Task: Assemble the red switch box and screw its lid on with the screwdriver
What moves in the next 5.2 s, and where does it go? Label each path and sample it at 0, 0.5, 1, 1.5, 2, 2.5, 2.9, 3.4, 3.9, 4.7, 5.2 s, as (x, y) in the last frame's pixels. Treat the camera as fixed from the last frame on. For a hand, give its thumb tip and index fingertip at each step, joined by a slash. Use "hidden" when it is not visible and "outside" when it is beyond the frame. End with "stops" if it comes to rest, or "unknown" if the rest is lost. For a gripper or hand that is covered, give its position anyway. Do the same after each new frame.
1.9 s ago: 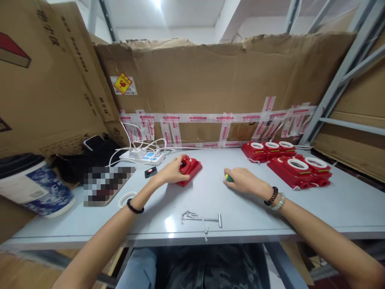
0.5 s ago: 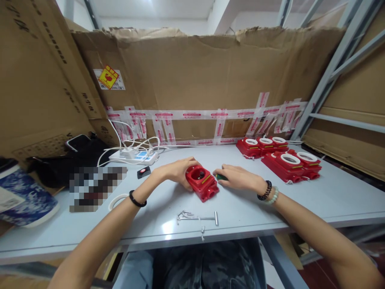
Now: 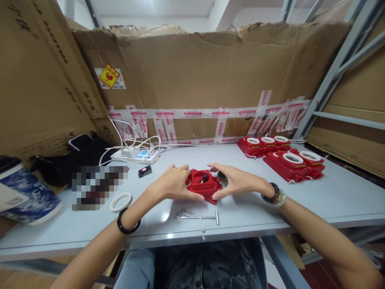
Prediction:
red switch box lid: (201, 180) (200, 172) (221, 162) (218, 168) (218, 171) (217, 172) (218, 182) (221, 185) (218, 182) stops
red switch box base: (205, 196) (194, 196) stops
white plastic ring: (121, 201) (121, 201) (121, 201) (148, 182) (208, 165) (206, 166) (207, 171) (207, 174) (207, 173) (207, 176) (208, 176)
left hand: (206, 199)/(189, 185) (203, 183)/(190, 172) (167, 174)/(167, 164) (154, 189)/(157, 172) (211, 178)/(212, 153) (211, 181)/(213, 153) (207, 187)/(214, 161) (202, 183)/(217, 172) (205, 185)/(209, 161) (198, 182)/(212, 173) (203, 183)/(212, 167)
right hand: (215, 199)/(207, 166) (210, 187)/(208, 152) (224, 163)/(219, 149) (222, 170)/(212, 156) (222, 178)/(214, 155) (220, 178)/(213, 156) (222, 173)/(210, 167) (223, 169)/(207, 172) (220, 171)/(208, 168) (218, 163)/(206, 174) (219, 162)/(209, 172)

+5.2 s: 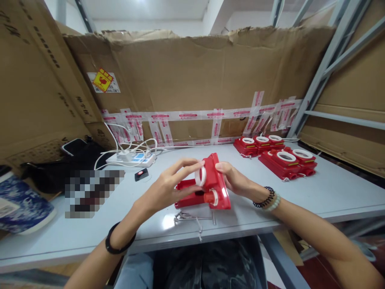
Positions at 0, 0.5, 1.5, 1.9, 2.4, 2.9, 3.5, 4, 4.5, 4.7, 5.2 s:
red switch box lid: (215, 181) (213, 177) (217, 177) (214, 178) (222, 182) (215, 177) (225, 182) (217, 165) (219, 163) (222, 163) (214, 158)
white plastic ring: (200, 177) (200, 168) (202, 171) (201, 173) (206, 180) (202, 173) (208, 179) (208, 156) (211, 152) (213, 155) (208, 152)
left hand: (198, 184)/(206, 168) (199, 178)/(200, 152) (197, 180)/(209, 168) (197, 180)/(205, 165) (201, 185)/(211, 178) (202, 185)/(205, 161) (205, 188)/(214, 177) (192, 176)/(203, 178) (144, 158)/(147, 155) (140, 167)/(140, 164) (139, 172)/(138, 170)
right hand: (213, 163)/(204, 173) (216, 160)/(203, 168) (215, 158)/(203, 170) (213, 161)/(203, 169) (213, 158)/(207, 179) (214, 160)/(204, 171) (214, 156)/(210, 182) (221, 151)/(209, 157) (224, 151)/(215, 154) (226, 150)/(220, 151) (215, 162)/(224, 147)

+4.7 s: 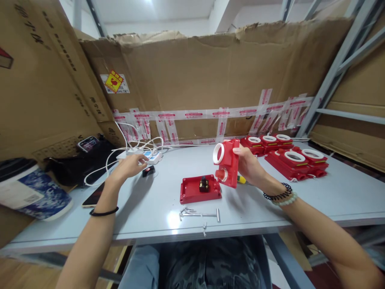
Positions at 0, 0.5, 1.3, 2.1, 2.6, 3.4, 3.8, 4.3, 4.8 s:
red switch box lid: (227, 161) (219, 156) (220, 154) (229, 145) stops
white plastic ring: (218, 153) (214, 150) (215, 148) (225, 138) (224, 140) (227, 138) stops
black square button plate: (149, 170) (148, 170) (151, 171) (202, 174) (204, 178) stops
clear glass disc: hidden (161, 173) (161, 173) hidden hidden (163, 173) (173, 167) (204, 178) (203, 178)
left hand: (147, 164)/(148, 161) (147, 169)/(146, 167) (156, 175)/(154, 171) (204, 183)/(206, 173) (205, 188)/(209, 179) (170, 177)/(168, 172) (179, 171)/(181, 163) (204, 182)/(209, 178) (205, 183)/(210, 177)
right hand: (232, 149)/(225, 149) (220, 161)/(229, 146) (221, 160)/(231, 142) (229, 151)/(242, 133) (227, 154)/(241, 135) (230, 150)/(239, 136) (232, 149)/(243, 138) stops

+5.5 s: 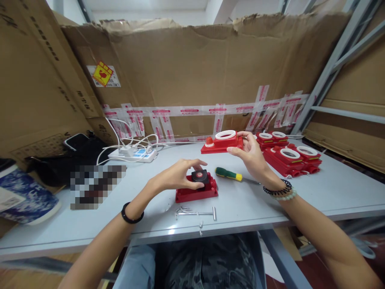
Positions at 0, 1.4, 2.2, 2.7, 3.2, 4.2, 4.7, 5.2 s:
red switch box lid: (223, 143) (197, 178) stops
white plastic ring: (226, 135) (200, 172) (200, 173) stops
left hand: (202, 186)/(208, 167) (201, 192)/(203, 167) (201, 195)/(203, 169) (201, 194)/(203, 172) (204, 195)/(200, 176) stops
right hand: (226, 148)/(237, 136) (204, 192)/(199, 178) (209, 188)/(199, 179) (210, 188)/(198, 178) (210, 188)/(199, 178) (209, 189)/(195, 183) (208, 189)/(195, 184) (211, 183)/(200, 163)

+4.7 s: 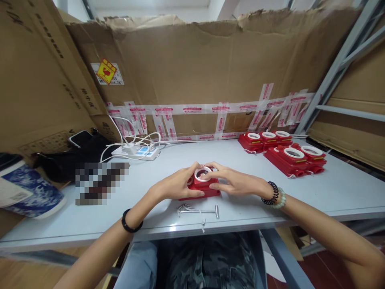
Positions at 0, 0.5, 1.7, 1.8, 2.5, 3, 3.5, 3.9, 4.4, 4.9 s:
green and yellow screwdriver: (224, 173) (224, 173) (229, 172) (229, 170) (212, 179) (208, 185) (219, 180) (255, 152) (240, 146) (236, 148)
right hand: (211, 188)/(198, 182) (214, 182)/(203, 161) (234, 180)/(232, 174) (235, 176)/(235, 173) (195, 184)/(200, 185) (197, 189)/(199, 192) (205, 185)/(207, 186) (233, 153)/(239, 159) (226, 148)/(231, 149) (223, 149)/(226, 152)

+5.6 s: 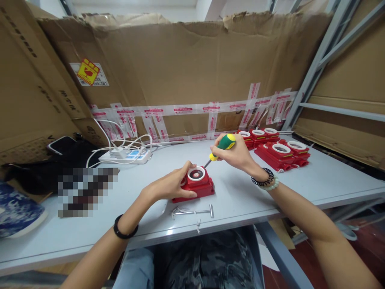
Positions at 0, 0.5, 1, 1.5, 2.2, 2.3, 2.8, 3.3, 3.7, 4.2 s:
green and yellow screwdriver: (223, 146) (203, 137) (206, 141) (200, 141) (204, 143) stops
right hand: (213, 149)/(215, 149) (193, 138)/(199, 125) (195, 134)/(198, 129) (196, 134)/(193, 127) (195, 135)/(196, 130) (198, 135)/(195, 128) (203, 134)/(196, 126) (194, 136)/(196, 134) (195, 135)/(204, 134) (198, 145)/(196, 135)

